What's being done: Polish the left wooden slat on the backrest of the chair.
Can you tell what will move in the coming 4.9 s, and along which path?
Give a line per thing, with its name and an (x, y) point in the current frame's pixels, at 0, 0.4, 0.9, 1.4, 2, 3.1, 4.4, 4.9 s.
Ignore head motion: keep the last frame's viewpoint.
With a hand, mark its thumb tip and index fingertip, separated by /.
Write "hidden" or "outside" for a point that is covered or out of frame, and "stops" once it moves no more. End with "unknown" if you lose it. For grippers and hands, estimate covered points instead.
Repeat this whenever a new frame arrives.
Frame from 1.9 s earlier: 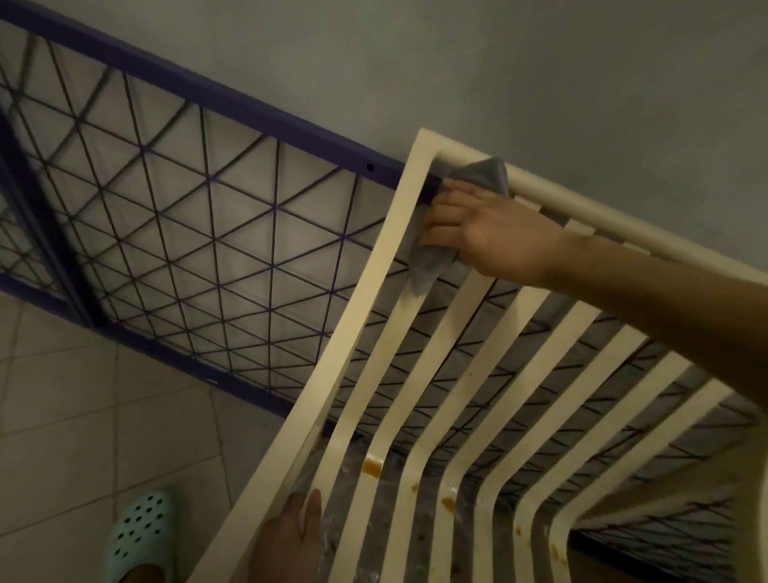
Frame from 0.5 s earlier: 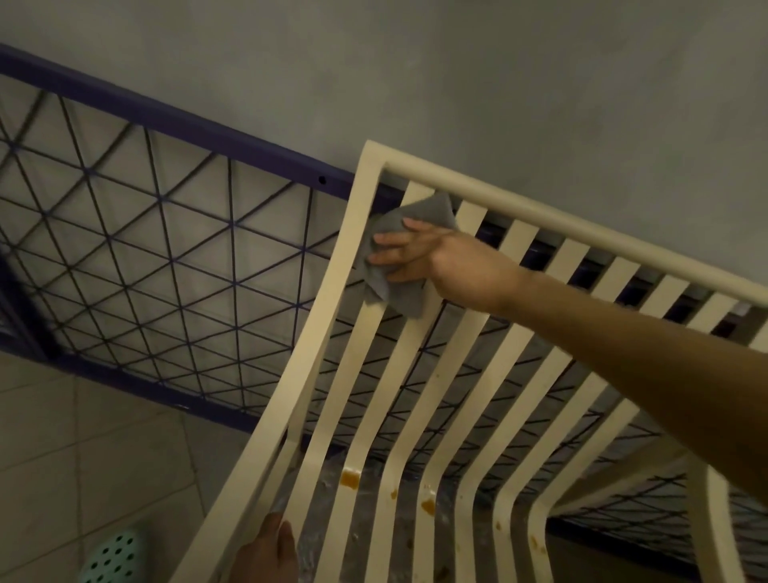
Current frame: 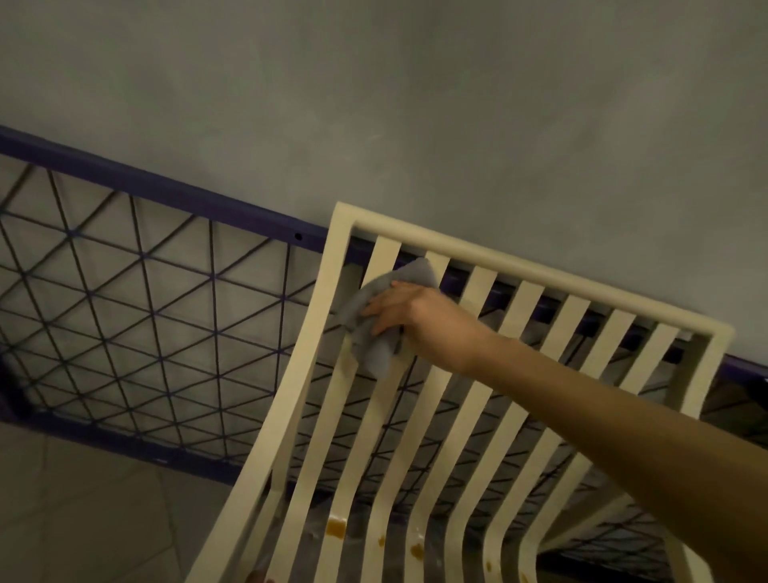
gray cleaning cloth: hidden hidden hidden hidden (389, 326) (392, 380) (350, 465) (331, 517)

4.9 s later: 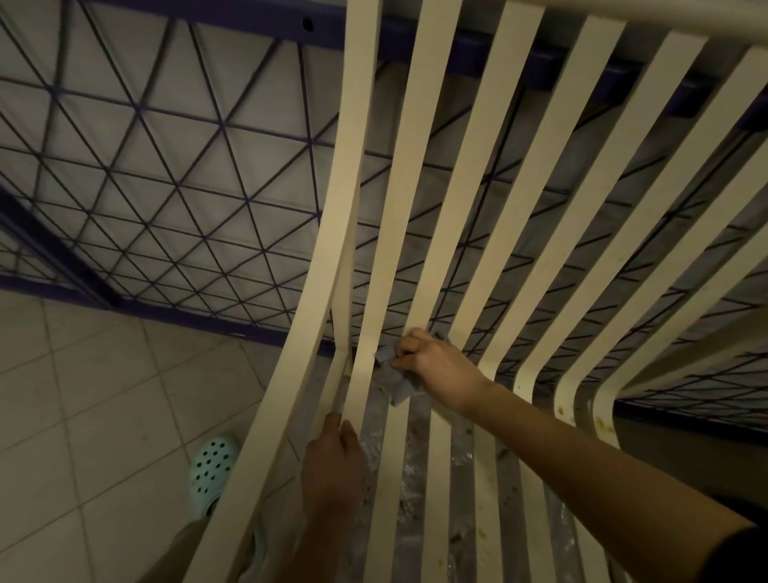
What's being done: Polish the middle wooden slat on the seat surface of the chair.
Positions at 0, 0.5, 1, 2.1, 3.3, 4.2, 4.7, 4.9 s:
gray cleaning cloth: (396, 373) (393, 386) (387, 396) (384, 418) outside outside outside (367, 521)
left hand: (342, 420)/(344, 427) (344, 421)/(346, 419) (343, 421)/(344, 423) (342, 423)/(348, 435) (309, 566)/outside (304, 575)/outside (318, 520)/(314, 525) (319, 512)/(320, 527)
right hand: (412, 378)/(391, 364) (404, 387)/(386, 377) (396, 386)/(386, 371) (396, 413)/(387, 405) outside/(358, 563) outside outside/(361, 561) (382, 525)/(372, 499)

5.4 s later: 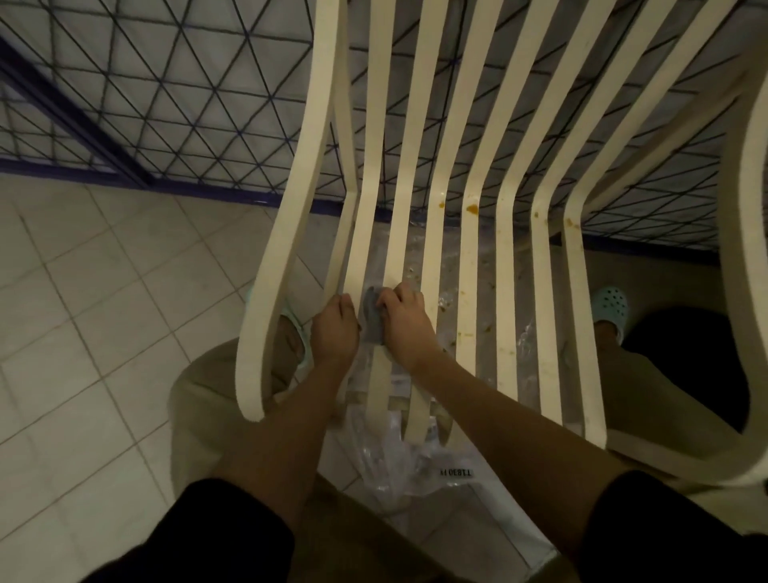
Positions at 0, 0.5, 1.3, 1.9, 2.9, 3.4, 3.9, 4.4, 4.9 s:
gray cleaning cloth: (373, 315) (363, 392) (370, 356) (377, 411) (392, 349) (399, 265) (404, 229) (390, 339) (384, 388)
left hand: (343, 293)/(351, 315) (332, 356)/(344, 369) (334, 359)/(348, 379) (335, 351)/(342, 344) (395, 379)/(385, 332) (412, 275)/(402, 259) (400, 230)/(388, 228) (385, 350)/(381, 322) (392, 383)/(390, 377)
right hand: (382, 317)/(379, 295) (364, 404)/(364, 369) (387, 354)/(379, 339) (386, 390)/(378, 388) (416, 400)/(421, 377) (402, 369)/(407, 359) (412, 343)/(414, 329) (445, 373)/(439, 358) (442, 400)/(432, 385)

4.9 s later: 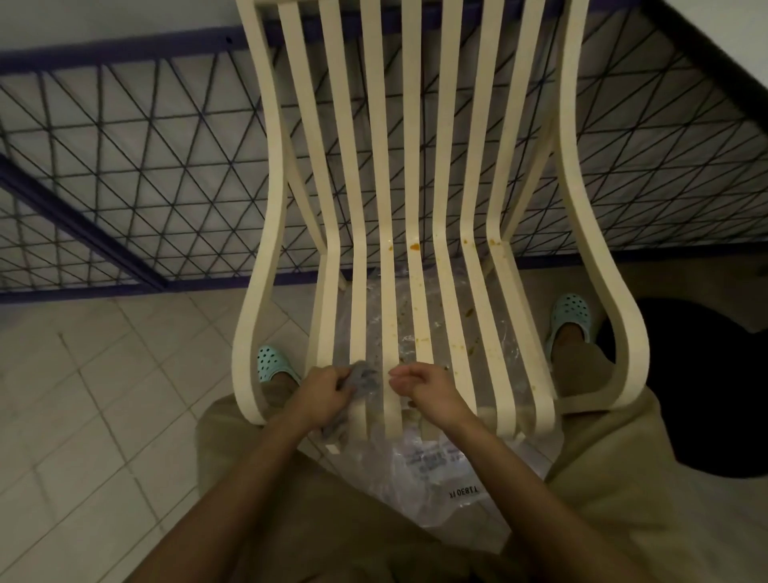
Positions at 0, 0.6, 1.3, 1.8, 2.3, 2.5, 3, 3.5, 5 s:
gray cleaning cloth: (355, 387) (384, 366) (393, 353) (390, 323) (389, 346) (390, 370) (387, 336) (385, 298) (390, 345)
left hand: (359, 380)/(360, 379) (358, 358)/(368, 363) (351, 338)/(354, 320) (360, 338)/(353, 315) (360, 336)/(353, 315) (360, 338)/(353, 317) (360, 337)/(354, 315) (365, 334)/(353, 312) (364, 318)/(362, 295)
right hand: (398, 382)/(391, 374) (395, 363)/(387, 338) (370, 390)/(385, 341) (367, 356)/(384, 314) (364, 382)/(382, 341) (366, 399)/(384, 361) (366, 379)/(382, 327) (378, 331)/(384, 281) (372, 386)/(384, 334)

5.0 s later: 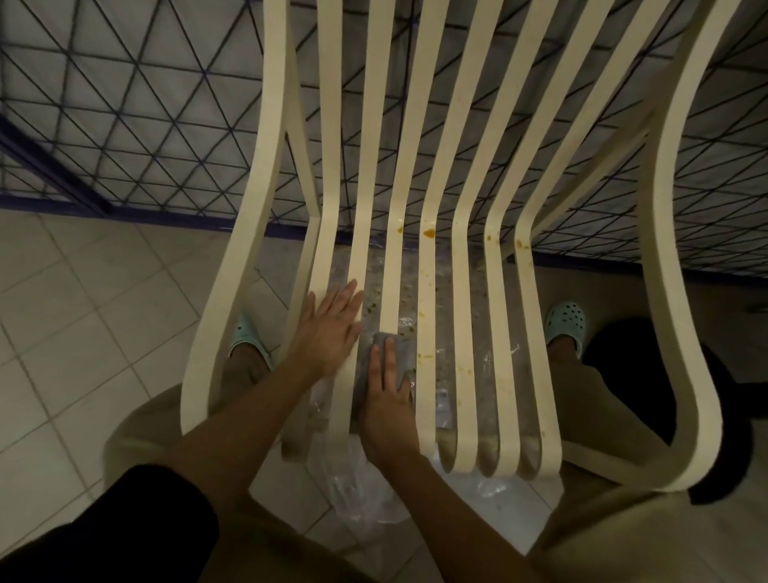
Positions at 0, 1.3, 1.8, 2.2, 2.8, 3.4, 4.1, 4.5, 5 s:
gray cleaning cloth: (388, 358) (395, 270) (395, 218) (399, 221) (391, 273) (389, 361) (387, 315) (394, 252) (395, 239)
left hand: (359, 319)/(360, 288) (359, 303)/(355, 274) stops
right hand: (359, 402)/(382, 344) (393, 266)/(393, 272) (393, 211)/(400, 217) (398, 213)/(398, 218) (395, 266)/(389, 273) (389, 359)/(380, 364) (389, 305)/(382, 318) (396, 240)/(390, 252) (397, 232)/(394, 243)

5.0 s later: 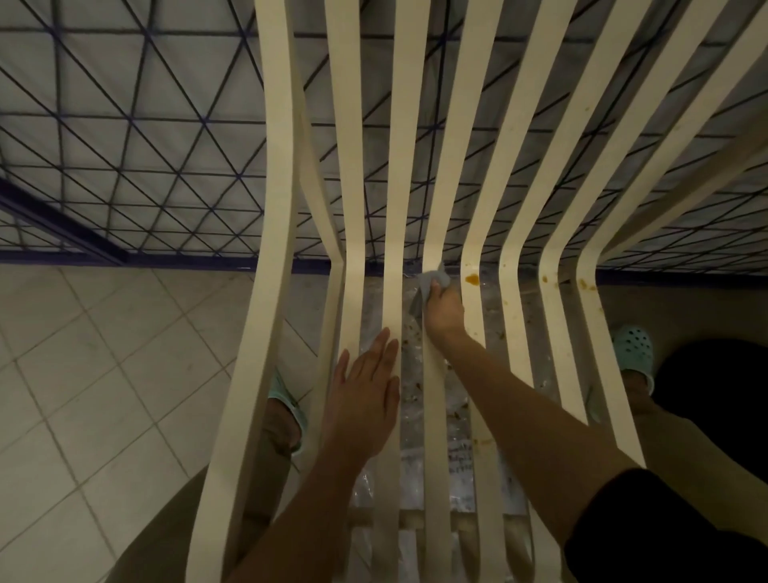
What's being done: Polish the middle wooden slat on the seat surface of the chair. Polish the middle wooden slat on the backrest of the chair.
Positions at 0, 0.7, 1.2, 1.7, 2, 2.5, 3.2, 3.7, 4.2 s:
gray cleaning cloth: (431, 287) (436, 421) (445, 510) (445, 545) (473, 380) outside (487, 38) outside (451, 168)
left hand: (393, 377)/(389, 337) (395, 378)/(392, 340) (400, 447)/(390, 398) (404, 443)/(404, 409) (412, 297)/(432, 283) outside outside outside outside
right hand: (434, 280)/(430, 290) (434, 412)/(430, 429) (444, 523)/(439, 533) (461, 549)/(447, 518) (488, 369)/(473, 362) outside (486, 21)/(483, 13) outside (445, 155)/(436, 165)

